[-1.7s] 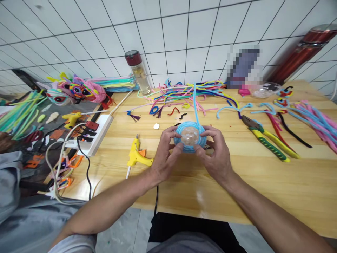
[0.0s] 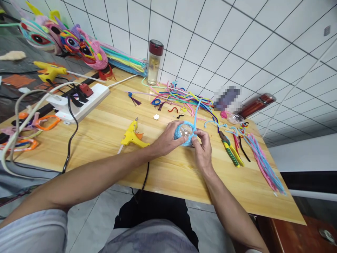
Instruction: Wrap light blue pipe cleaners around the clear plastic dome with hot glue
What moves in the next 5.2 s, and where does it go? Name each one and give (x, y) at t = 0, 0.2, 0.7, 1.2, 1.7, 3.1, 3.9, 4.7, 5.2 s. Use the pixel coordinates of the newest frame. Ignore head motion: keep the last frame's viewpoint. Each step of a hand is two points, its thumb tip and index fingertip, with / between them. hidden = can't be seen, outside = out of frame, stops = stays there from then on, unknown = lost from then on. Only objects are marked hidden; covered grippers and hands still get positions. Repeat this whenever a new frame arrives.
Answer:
clear plastic dome wrapped in light blue pipe cleaner: (185, 134) (185, 133) (185, 134) (186, 134) (186, 135) (187, 128) (185, 127) (78, 41) (100, 88)
yellow hot glue gun: (132, 135) (132, 135) (132, 135) (132, 135) (132, 135) (132, 135) (132, 135) (125, 142) (148, 144)
left hand: (186, 138)/(185, 123) (185, 139)/(185, 124) (182, 138)/(187, 123) (185, 139)/(188, 122) (185, 140)/(188, 123) (191, 137)/(179, 115) (191, 138)/(182, 116) (104, 60)/outside (118, 112)/(79, 56)
right hand: (193, 137)/(194, 134) (194, 136)/(196, 134) (195, 133)/(197, 129) (193, 134)/(193, 128) (192, 136)/(192, 128) (194, 133)/(196, 124) (194, 132)/(196, 125) (127, 155)/(132, 138) (155, 156)/(153, 143)

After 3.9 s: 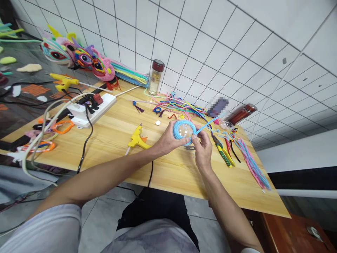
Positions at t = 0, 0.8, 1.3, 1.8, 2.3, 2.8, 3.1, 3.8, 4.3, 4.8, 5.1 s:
clear plastic dome wrapped in light blue pipe cleaner: (185, 131) (118, 70) (133, 101) (171, 119) (167, 122) (164, 120) (164, 119) (175, 116) (170, 121) (174, 126) (176, 128)
yellow hot glue gun: (137, 139) (130, 146) (152, 149) (238, 186) (206, 142) (196, 137) (212, 138) (192, 144) (197, 143) stops
small dark thread snips: (190, 148) (190, 148) (190, 148) (190, 148) (190, 148) (190, 148) (190, 148) (190, 148) (200, 147) (204, 142) (211, 142)
left hand: (191, 140)/(182, 122) (134, 83)/(89, 41) (147, 117)/(118, 80) (177, 132)/(163, 104) (170, 130)/(161, 110) (168, 128)/(157, 110) (170, 125)/(159, 110) (179, 119)/(168, 108) (173, 124)/(164, 112) (178, 132)/(169, 117) (180, 134)/(170, 118)
right hand: (193, 135)/(194, 129) (133, 157)/(138, 141) (158, 157)/(157, 145) (211, 176)/(203, 165) (193, 148)/(192, 144) (187, 149)/(186, 143) (194, 144)/(195, 142) (184, 149)/(184, 139) (203, 150)/(199, 148) (200, 142)/(201, 140) (211, 146)/(209, 144)

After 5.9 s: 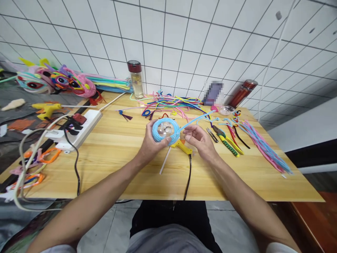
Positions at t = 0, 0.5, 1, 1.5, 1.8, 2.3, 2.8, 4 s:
clear plastic dome wrapped in light blue pipe cleaner: (166, 131) (169, 135) (170, 136) stops
left hand: (170, 138)/(158, 122) (174, 142)/(164, 126) (175, 143)/(165, 126) (177, 146)/(166, 128) (178, 146)/(166, 125) (178, 144)/(165, 125) (176, 143)/(163, 124) (176, 144)/(165, 127)
right hand: (183, 136)/(184, 129) (177, 137)/(180, 133) (177, 139)/(179, 130) (177, 141)/(178, 129) (176, 140)/(179, 128) (176, 139)/(179, 127) (176, 139)/(178, 127) (180, 139)/(182, 136)

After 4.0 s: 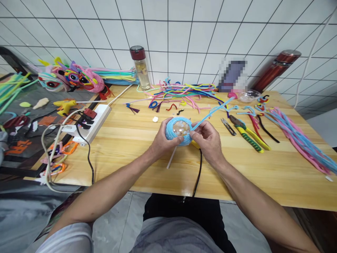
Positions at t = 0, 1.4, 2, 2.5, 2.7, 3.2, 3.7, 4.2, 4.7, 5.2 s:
clear plastic dome wrapped in light blue pipe cleaner: (179, 131) (181, 130) (181, 131) (182, 131) (182, 131) (180, 131) (180, 131) (166, 118) (163, 116) (168, 118)
yellow hot glue gun: (195, 144) (195, 144) (195, 144) (195, 144) (195, 144) (195, 144) (195, 144) (185, 133) (203, 141) (203, 130)
left hand: (184, 137)/(172, 119) (185, 138)/(175, 118) (186, 140)/(173, 119) (183, 138)/(174, 119) (186, 140)/(175, 119) (188, 140)/(174, 119) (186, 140)/(174, 120) (173, 126)/(156, 110) (172, 124)/(152, 106) (176, 128)/(158, 107)
right hand: (189, 132)/(191, 129) (186, 135)/(190, 122) (185, 136)/(190, 123) (185, 137)/(190, 123) (185, 137)/(191, 122) (185, 137)/(189, 123) (187, 133)/(189, 123) (190, 140)/(195, 132) (207, 151)/(205, 146) (205, 140)/(203, 140)

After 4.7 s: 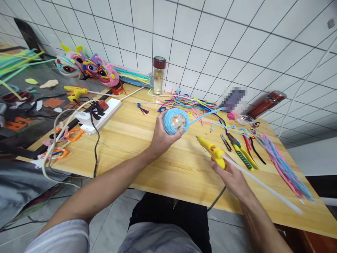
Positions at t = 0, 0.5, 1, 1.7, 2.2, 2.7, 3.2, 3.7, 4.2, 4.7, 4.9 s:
clear plastic dome wrapped in light blue pipe cleaner: (176, 122) (179, 124) (181, 127) stops
yellow hot glue gun: (212, 150) (214, 142) (211, 145) stops
left hand: (182, 131)/(168, 111) (184, 135)/(172, 113) (186, 139)/(175, 116) stops
right hand: (210, 160)/(208, 155) (210, 150)/(207, 150) (208, 153)/(207, 157) (208, 153)/(203, 153) (208, 153)/(202, 152) (208, 152)/(202, 151) (209, 153)/(203, 151) (209, 153)/(203, 151) (209, 153)/(204, 153) (210, 152)/(204, 151) (209, 153)/(203, 153)

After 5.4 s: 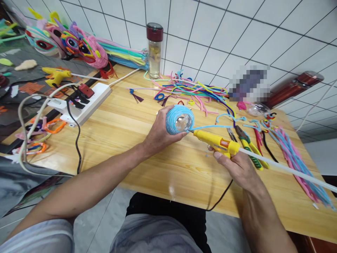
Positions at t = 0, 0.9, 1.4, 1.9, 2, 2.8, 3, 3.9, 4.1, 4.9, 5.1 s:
clear plastic dome wrapped in light blue pipe cleaner: (180, 120) (180, 121) (180, 120) (180, 121) (180, 121) (180, 120) (180, 121) (173, 111) (180, 120) (184, 127) (184, 127)
yellow hot glue gun: (216, 142) (216, 142) (216, 142) (215, 143) (215, 143) (216, 142) (219, 141) (190, 139) (196, 153) stops
left hand: (185, 135)/(174, 107) (186, 135)/(175, 107) (186, 135)/(174, 107) (186, 135)/(175, 107) (186, 135)/(175, 107) (186, 135)/(174, 107) (186, 135)/(174, 107) (180, 120)/(163, 99) (186, 131)/(172, 107) (191, 139)/(180, 114) (192, 139)/(179, 115)
right hand: (212, 152)/(206, 150) (213, 152)/(209, 155) (212, 152)/(209, 155) (211, 152)/(209, 155) (212, 152)/(209, 156) (212, 152)/(212, 158) (214, 152)/(211, 155) (196, 142)/(197, 132) (201, 132)/(205, 122) (193, 132)/(200, 122) (192, 133)/(200, 122)

